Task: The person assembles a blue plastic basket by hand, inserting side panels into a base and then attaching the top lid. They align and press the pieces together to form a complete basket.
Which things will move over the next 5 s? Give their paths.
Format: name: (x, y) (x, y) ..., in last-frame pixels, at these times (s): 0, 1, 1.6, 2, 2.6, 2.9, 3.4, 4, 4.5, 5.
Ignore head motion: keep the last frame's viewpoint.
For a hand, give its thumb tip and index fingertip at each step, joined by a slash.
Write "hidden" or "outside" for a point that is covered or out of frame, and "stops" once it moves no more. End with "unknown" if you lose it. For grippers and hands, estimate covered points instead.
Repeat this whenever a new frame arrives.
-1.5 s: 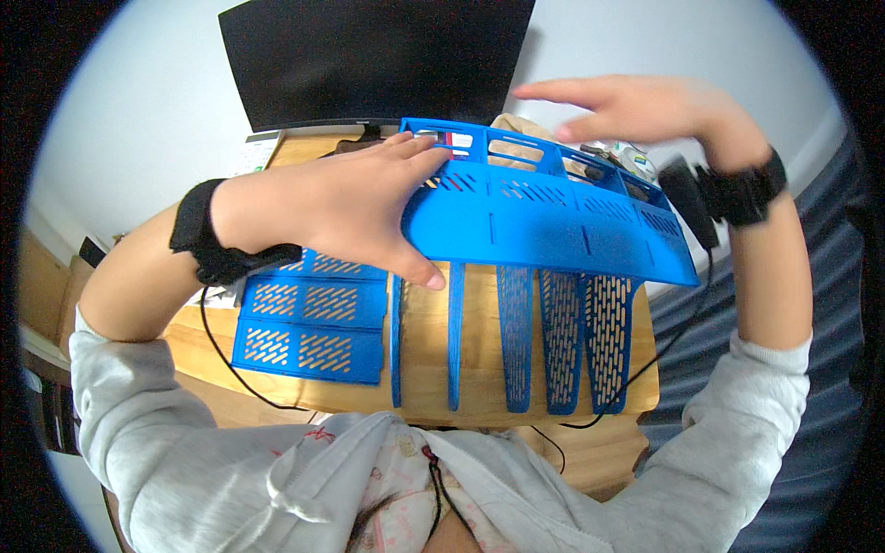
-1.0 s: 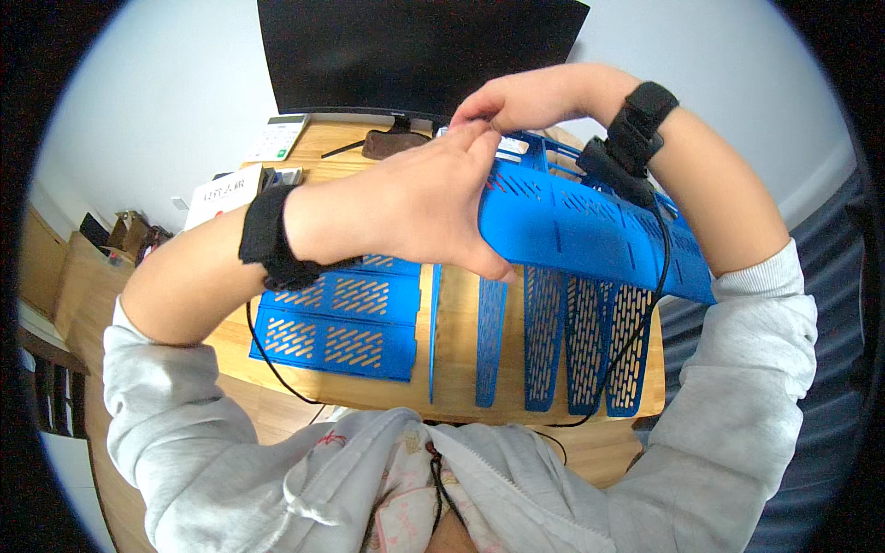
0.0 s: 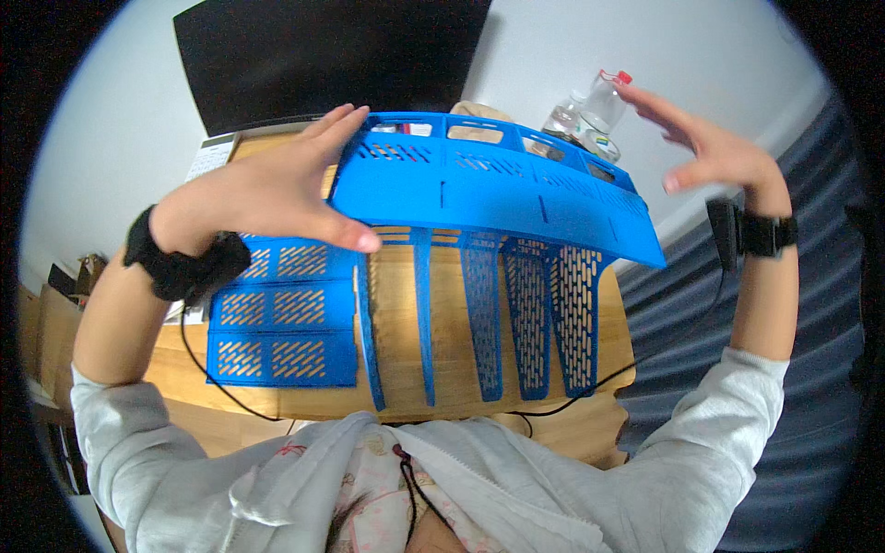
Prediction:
left hand: (361, 251)/(354, 108) (518, 217)/(521, 148) (517, 235)/(535, 151) (521, 252)/(531, 148) (512, 257)/(538, 155) (512, 256)/(542, 156) (518, 250)/(553, 153) (515, 242)/(538, 143) (436, 241)/(470, 113) (392, 222)/(427, 108)
right hand: (657, 193)/(617, 90) (563, 267)/(542, 157) (560, 268)/(551, 148) (619, 277)/(601, 152) (619, 270)/(576, 142) (616, 271)/(576, 146) (609, 262)/(583, 155) (636, 255)/(620, 137) (625, 244)/(599, 122) (538, 237)/(482, 112)

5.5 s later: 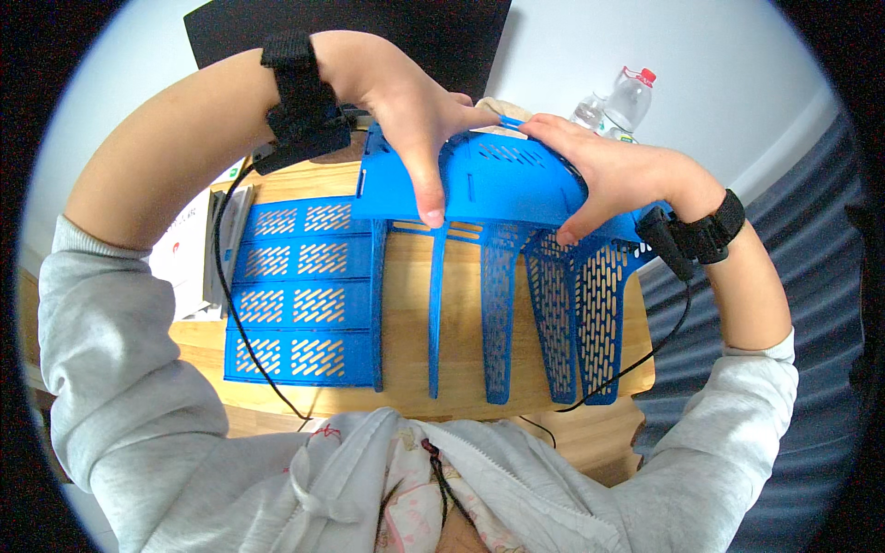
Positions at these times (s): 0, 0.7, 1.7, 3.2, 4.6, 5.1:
blue plastic rack with dividers: (501, 238) (502, 233) (501, 227) (497, 224) stops
left hand: (424, 232)/(483, 120) (429, 220)/(487, 120) (431, 203)/(473, 120) (425, 191)/(464, 101) (378, 186)/(408, 86) (382, 168)/(416, 97)
right hand: (562, 240)/(514, 127) (562, 231)/(510, 127) (560, 222)/(522, 129) (557, 220)/(515, 117) (428, 197)/(438, 109) (423, 183)/(436, 106)

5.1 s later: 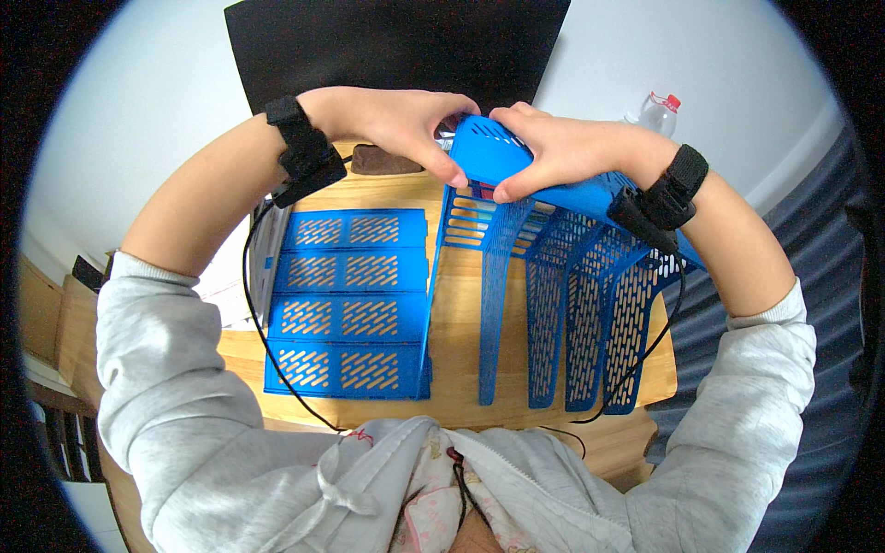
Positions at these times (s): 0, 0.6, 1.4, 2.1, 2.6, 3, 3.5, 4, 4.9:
left hand: (457, 188)/(480, 119) (467, 193)/(474, 122) (514, 206)/(514, 129) (575, 230)/(564, 155) (569, 228)/(561, 162) (635, 252)/(617, 199) (628, 248)/(613, 182) (565, 222)/(565, 127) (527, 235)/(569, 133)
right hand: (498, 207)/(497, 130) (595, 235)/(578, 147) (596, 235)/(579, 144) (625, 244)/(617, 175) (638, 249)/(624, 170) (671, 262)/(663, 185) (667, 254)/(659, 175) (671, 244)/(663, 181) (672, 257)/(680, 202)

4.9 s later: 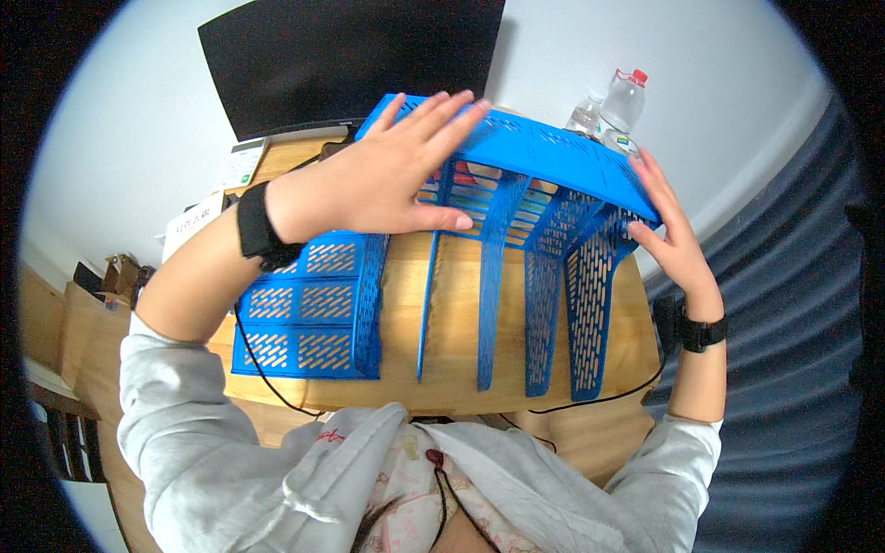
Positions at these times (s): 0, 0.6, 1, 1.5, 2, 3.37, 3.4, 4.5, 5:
blue plastic rack with dividers: (498, 228) (493, 232) (498, 231) (493, 241) (490, 242) (429, 224) (429, 226) (419, 225) (393, 237)
left hand: (451, 208)/(479, 101) (371, 213)/(364, 118) (339, 276)/(326, 207) (369, 326)/(361, 283) (356, 302)/(355, 264) (299, 166)/(311, 153) (298, 165)/(309, 153) (309, 150)/(318, 141) (313, 153)/(316, 142)
right hand: (628, 225)/(633, 165) (638, 254)/(634, 221) (644, 264)/(631, 242) (607, 300)/(609, 308) (610, 296)/(605, 307) (454, 343)/(471, 363) (464, 341)/(479, 358) (504, 310)/(517, 265) (495, 327)/(513, 276)

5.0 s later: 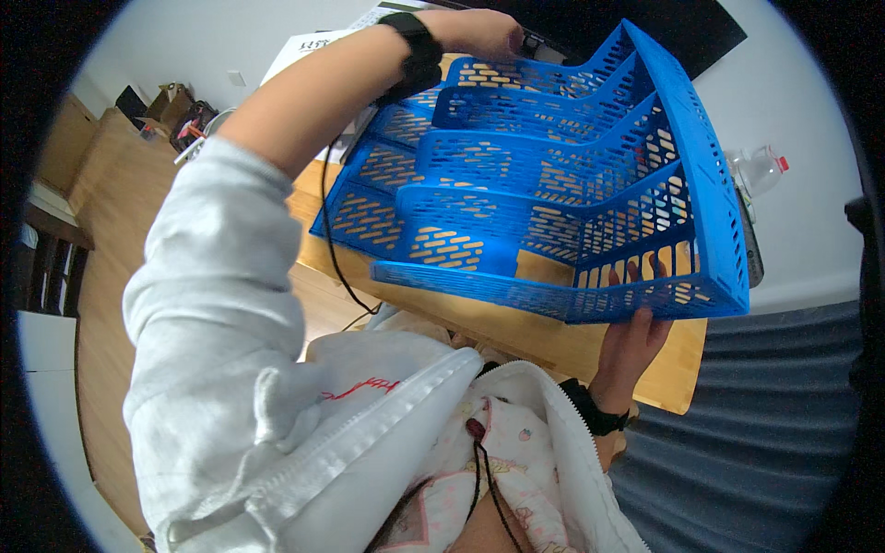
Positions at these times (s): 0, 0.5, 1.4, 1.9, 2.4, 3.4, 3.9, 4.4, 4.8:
blue plastic rack with dividers: (574, 180) (582, 215) (679, 346) (689, 348) (664, 330) (663, 331) (665, 325) stops
flat blue slotted base panel: (401, 155) (401, 155) (433, 134) (459, 179) (456, 175) (450, 183) stops
left hand: (509, 57)/(511, 50) (403, 171)/(421, 142) (414, 308)/(427, 282) (415, 322)/(423, 310) (425, 333)/(436, 323) (452, 326)/(458, 314) (452, 323)/(459, 313) unknown
right hand: (642, 306)/(662, 271) (638, 342)/(662, 301) (698, 427)/(718, 388) (690, 432)/(706, 399) (695, 411)/(708, 384) (709, 406)/(722, 378) stops

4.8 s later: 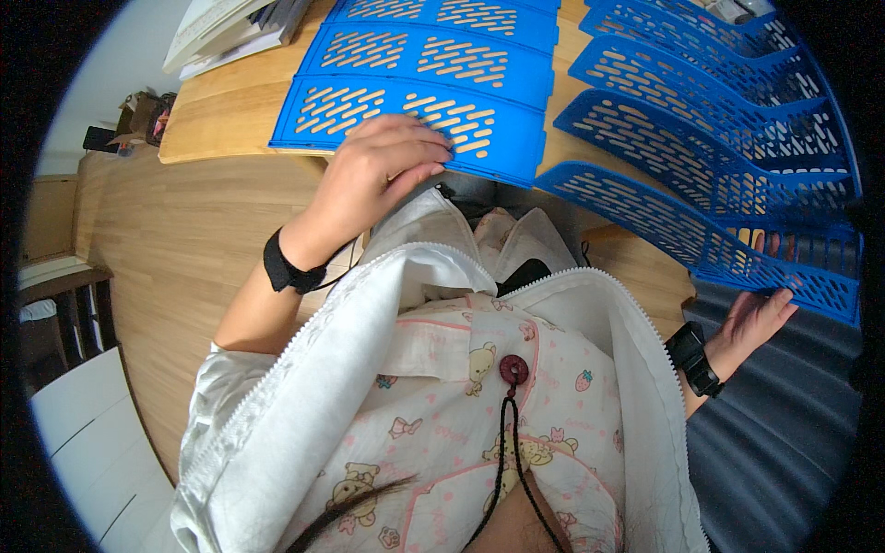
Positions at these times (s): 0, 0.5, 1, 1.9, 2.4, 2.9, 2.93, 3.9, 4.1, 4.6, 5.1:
blue plastic rack with dividers: (722, 134) (722, 132) (722, 119) (740, 103) (740, 103) (728, 86) (726, 85) (722, 83) (714, 76) (710, 77) (724, 103)
left hand: (438, 171)/(442, 157) (436, 168)/(440, 154) (440, 166)/(446, 152) (364, 126)/(367, 81) (343, 125)/(345, 53) (352, 135)/(360, 73) (352, 136)/(360, 73) (359, 142)/(370, 75) (359, 141)/(369, 74) (360, 136)/(368, 73) (351, 137)/(367, 78)
right hand: (788, 289)/(799, 257) (787, 288)/(798, 256) (790, 277)/(798, 248) (809, 332)/(810, 302) (693, 147)/(663, 64) (644, 95)/(641, 92) (646, 96)/(642, 93) (635, 93)/(619, 86) (615, 85)/(605, 78) (609, 157)/(618, 96) (624, 185)/(635, 161)

